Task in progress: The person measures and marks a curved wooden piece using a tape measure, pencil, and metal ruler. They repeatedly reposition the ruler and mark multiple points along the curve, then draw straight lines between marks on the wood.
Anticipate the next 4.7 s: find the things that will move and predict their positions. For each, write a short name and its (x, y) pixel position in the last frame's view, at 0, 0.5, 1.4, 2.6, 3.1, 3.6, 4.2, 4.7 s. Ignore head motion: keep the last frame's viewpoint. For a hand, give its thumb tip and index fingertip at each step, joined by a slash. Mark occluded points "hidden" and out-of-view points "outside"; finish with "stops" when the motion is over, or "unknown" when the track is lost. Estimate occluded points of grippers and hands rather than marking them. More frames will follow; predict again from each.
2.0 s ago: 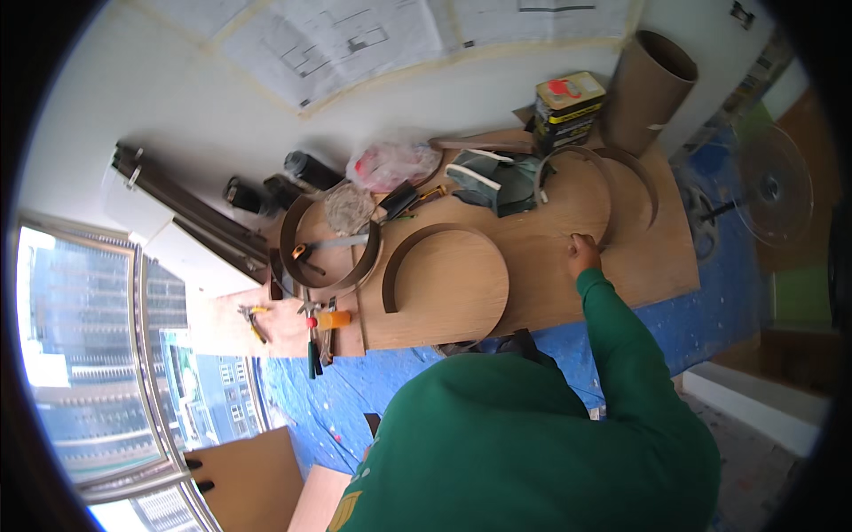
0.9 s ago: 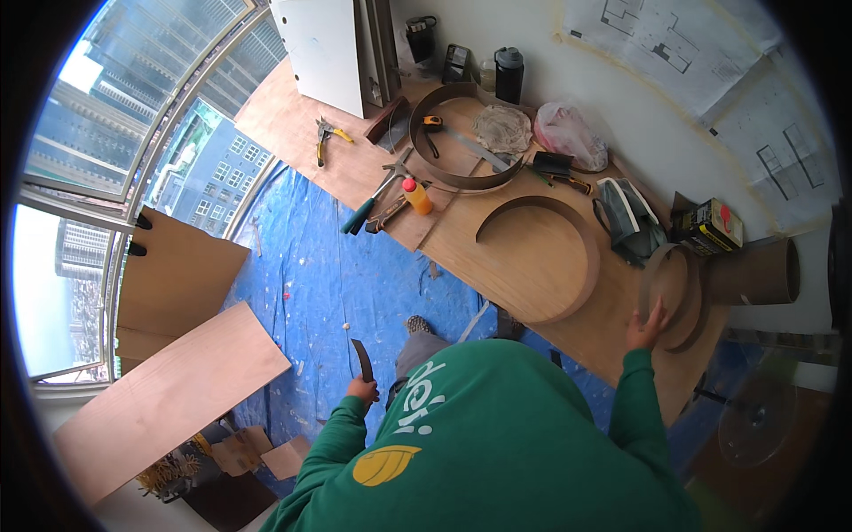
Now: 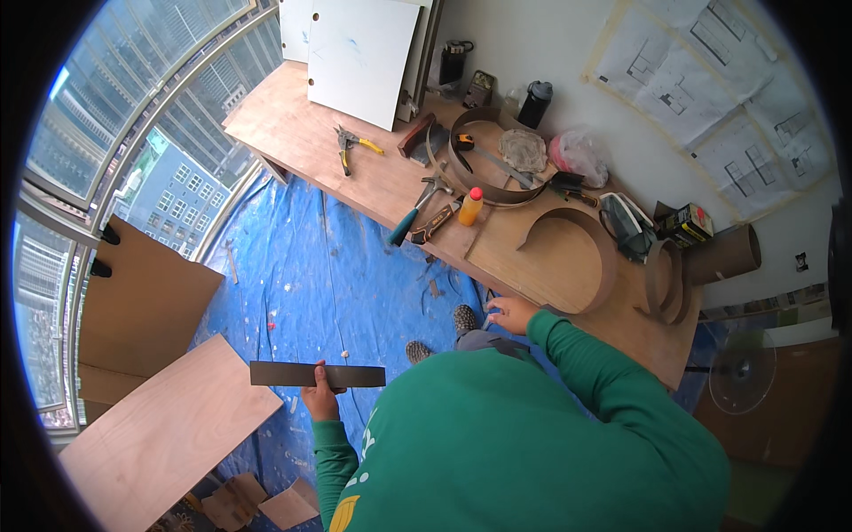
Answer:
short brown laminate strip: (317, 375) (322, 397) (309, 387) (324, 401) (330, 401) (333, 388) (329, 374) (351, 412)
green pencil: hidden hidden hidden hidden hidden (579, 220) (515, 171) (507, 187)
left hand: (317, 366)/(323, 360) (333, 398)/(333, 390) (339, 390)/(334, 392) (349, 400)/(341, 410) (351, 401)/(348, 409) (357, 388)/(351, 394) (347, 377)/(343, 383) (373, 407)/(370, 415)
right hand: (489, 315)/(489, 307) (475, 319)/(478, 312) (504, 228)/(506, 230) (553, 218)/(555, 217) (566, 223)/(569, 223) (595, 227)/(592, 225) (521, 178)/(523, 176) (520, 192)/(520, 189)

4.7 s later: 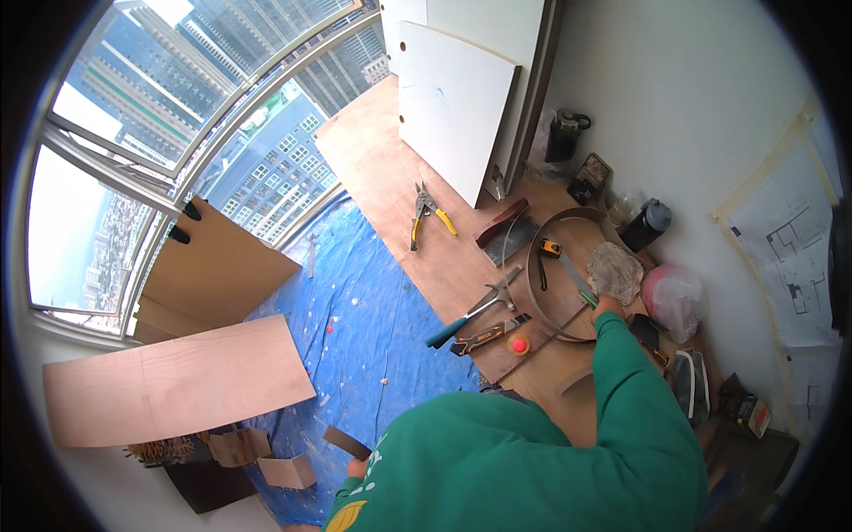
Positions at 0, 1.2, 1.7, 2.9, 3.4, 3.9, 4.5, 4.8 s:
short brown laminate strip: (354, 447) (366, 426) (359, 421) (307, 356) (303, 323) (293, 322) (282, 274) (315, 214)
green pencil: (588, 298) (652, 303) (555, 325) (432, 324) (420, 336) (415, 312) (456, 279) (457, 278)
metal ruler: (576, 277) (601, 278) (494, 277) (410, 282) (397, 280) (388, 255) (446, 233) (456, 234)
left hand: (373, 452)/(370, 455) (384, 437)/(379, 442) (378, 432)/(376, 435) (317, 365)/(318, 370) (309, 331)/(310, 334) (302, 328)/(301, 332) (276, 271)/(283, 273) (294, 207)/(301, 208)
right hand: (599, 309)/(602, 304) (660, 332)/(653, 323) (559, 362)/(512, 355) (414, 338)/(415, 331) (400, 341)/(404, 334) (402, 320)/(398, 327) (449, 285)/(452, 286) (457, 290)/(465, 288)

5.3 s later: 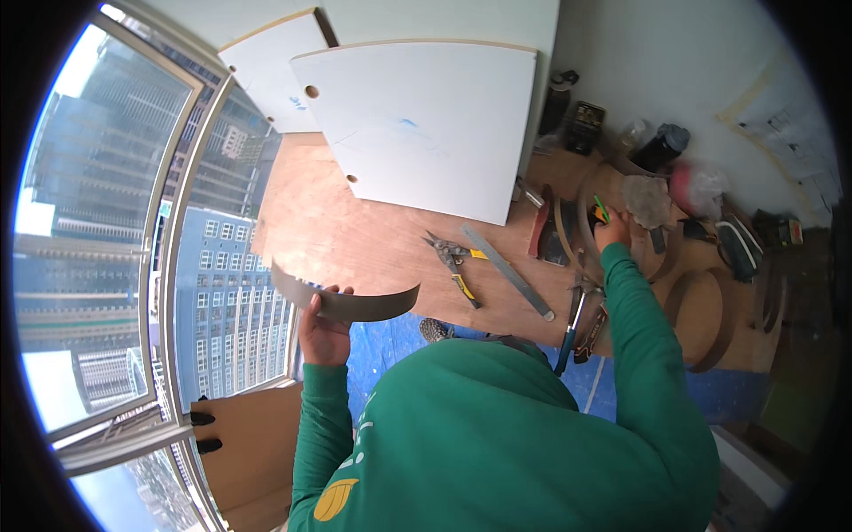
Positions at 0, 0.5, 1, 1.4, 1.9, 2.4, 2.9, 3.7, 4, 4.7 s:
short brown laminate strip: (341, 305) (347, 269) (407, 248) (395, 247) (398, 269) (366, 261) (382, 266) (376, 269) stops
green pencil: (602, 209) (621, 197) (520, 202) (443, 262) (451, 278) (475, 258) (442, 245) (430, 257) stops
yellow and black tape measure: (596, 215) (615, 206) (496, 256) (439, 293) (455, 291) (485, 266) (465, 251) (459, 258) stops
left hand: (312, 298)/(322, 287) (372, 300)/(350, 267) (420, 282)/(421, 256) (425, 291)/(429, 281) (426, 295)/(423, 299) (400, 299)/(397, 298) (398, 298)/(357, 264) (381, 291)/(372, 276) (377, 293)/(365, 280) (375, 293)/(363, 281)
right hand: (600, 223)/(606, 205) (612, 202)/(621, 202) (509, 237)/(495, 220) (436, 320)/(424, 266) (449, 305)/(448, 283) (479, 272)/(474, 260) (458, 251)/(457, 245) (453, 257)/(449, 249) (450, 256)/(445, 248) (450, 255)/(442, 247)

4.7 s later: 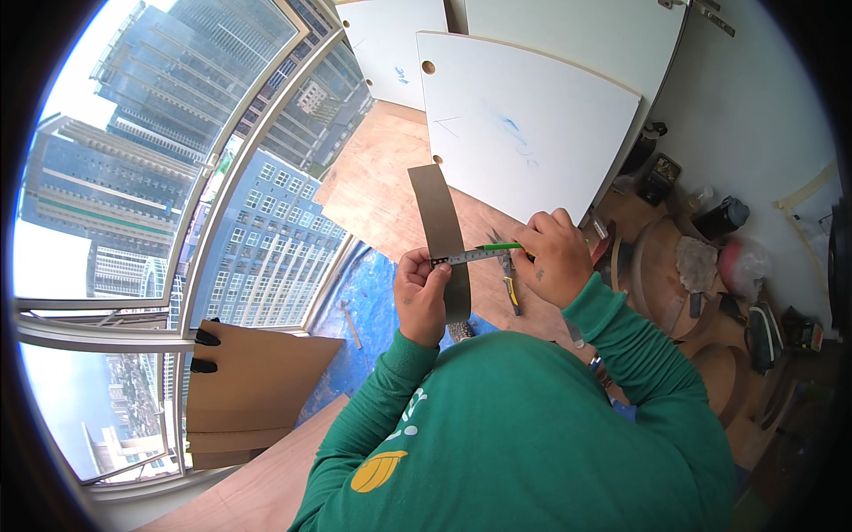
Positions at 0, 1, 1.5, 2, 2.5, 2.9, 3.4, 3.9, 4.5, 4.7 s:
short brown laminate strip: (445, 241) (444, 244) (441, 245) (440, 244) (439, 243) (441, 237) (441, 236) (451, 247) (392, 169) (392, 105)
green pencil: (501, 246) (498, 246) (496, 245) (496, 245) (495, 245) (487, 250) (474, 253) (510, 235) (597, 233) (590, 231)
yellow and black tape measure: (531, 253) (529, 251) (527, 249) (526, 250) (526, 249) (521, 252) (509, 255) (534, 245) (584, 272) (572, 272)
left hand: (443, 264)/(434, 250) (441, 269)/(431, 252) (439, 271)/(428, 253) (440, 271)/(428, 253) (439, 269)/(426, 252) (441, 266)/(427, 251) (441, 266)/(428, 252) (442, 267)/(430, 250) (399, 175)/(400, 166) (393, 102)/(393, 92)
right hand: (521, 252)/(516, 241) (518, 250)/(514, 241) (517, 249)/(512, 238) (517, 248)/(510, 236) (515, 248)/(508, 235) (510, 253)/(504, 241) (497, 256)/(492, 246) (523, 244)/(519, 234) (578, 247)/(575, 243) (570, 247)/(567, 242)

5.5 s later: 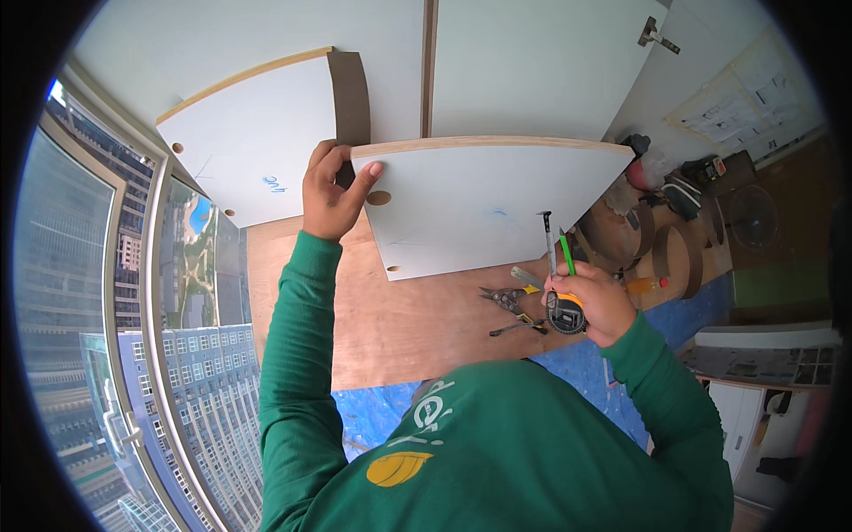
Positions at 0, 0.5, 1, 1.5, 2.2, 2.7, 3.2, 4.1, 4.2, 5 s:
short brown laminate strip: (351, 122) (353, 195) (344, 216) (342, 220) (341, 219) (341, 219) (341, 220) (339, 216) (340, 213) (351, 97)
green pencil: (567, 253) (597, 274) (600, 301) (597, 306) (597, 307) (598, 307) (598, 307) (600, 302) (602, 298) (610, 294)
yellow and black tape measure: (566, 313) (593, 337) (596, 358) (590, 364) (590, 364) (590, 364) (591, 364) (588, 358) (589, 354) (594, 340)
white cabinet door panel with two hinge holes: (482, 206) (519, 255) (518, 281) (519, 280) (519, 281) (519, 281) (519, 281) (512, 282) (513, 279) (477, 189)
left hand: (380, 165)/(361, 158) (398, 280)/(372, 259) (403, 305)/(371, 284) (398, 306)/(370, 285) (396, 306)/(370, 287) (396, 307)/(371, 289) (393, 306)/(370, 289) (394, 301)/(368, 282) (393, 298)/(368, 279) (375, 139)/(359, 133)
right hand: (556, 278)/(549, 281) (581, 302)/(576, 303) (585, 328)/(583, 331) (579, 331)/(576, 331) (580, 331)/(577, 331) (580, 331)/(577, 332) (581, 333)/(578, 332) (581, 328)/(579, 329) (582, 323)/(580, 325) (594, 311)/(589, 312)

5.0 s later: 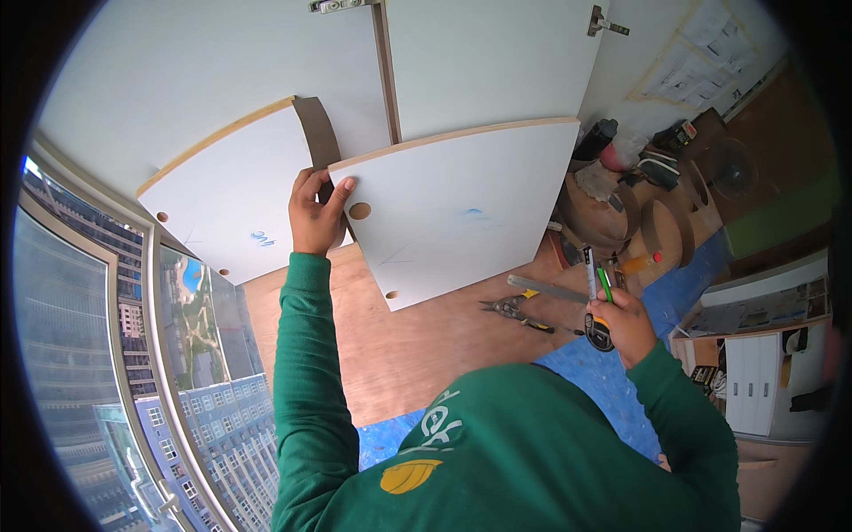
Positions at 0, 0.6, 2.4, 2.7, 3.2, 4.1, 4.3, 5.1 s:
short brown laminate strip: (322, 144) (277, 187) (454, 376) (447, 378) (442, 383) stops
green pencil: (606, 285) (588, 283) (474, 331) (413, 355) (379, 379) (371, 388) (374, 398) (372, 397)
yellow and black tape measure: (599, 331) (589, 326) (487, 319) (422, 341) (378, 364) (374, 374) (376, 384) (383, 387)
white cabinet door panel with two hinge holes: (459, 210) (444, 221) stops
left hand: (353, 181)/(337, 178) (287, 205)/(293, 192) (438, 387)/(421, 388) (433, 382)/(415, 389) (434, 381)/(398, 395) stops
right hand: (594, 304)/(589, 306) (579, 301)/(575, 302) (490, 328)/(489, 321) (421, 347)/(421, 343) (380, 369)/(378, 367) (378, 384)/(369, 376) (380, 395)/(372, 383) (388, 395)/(373, 383)

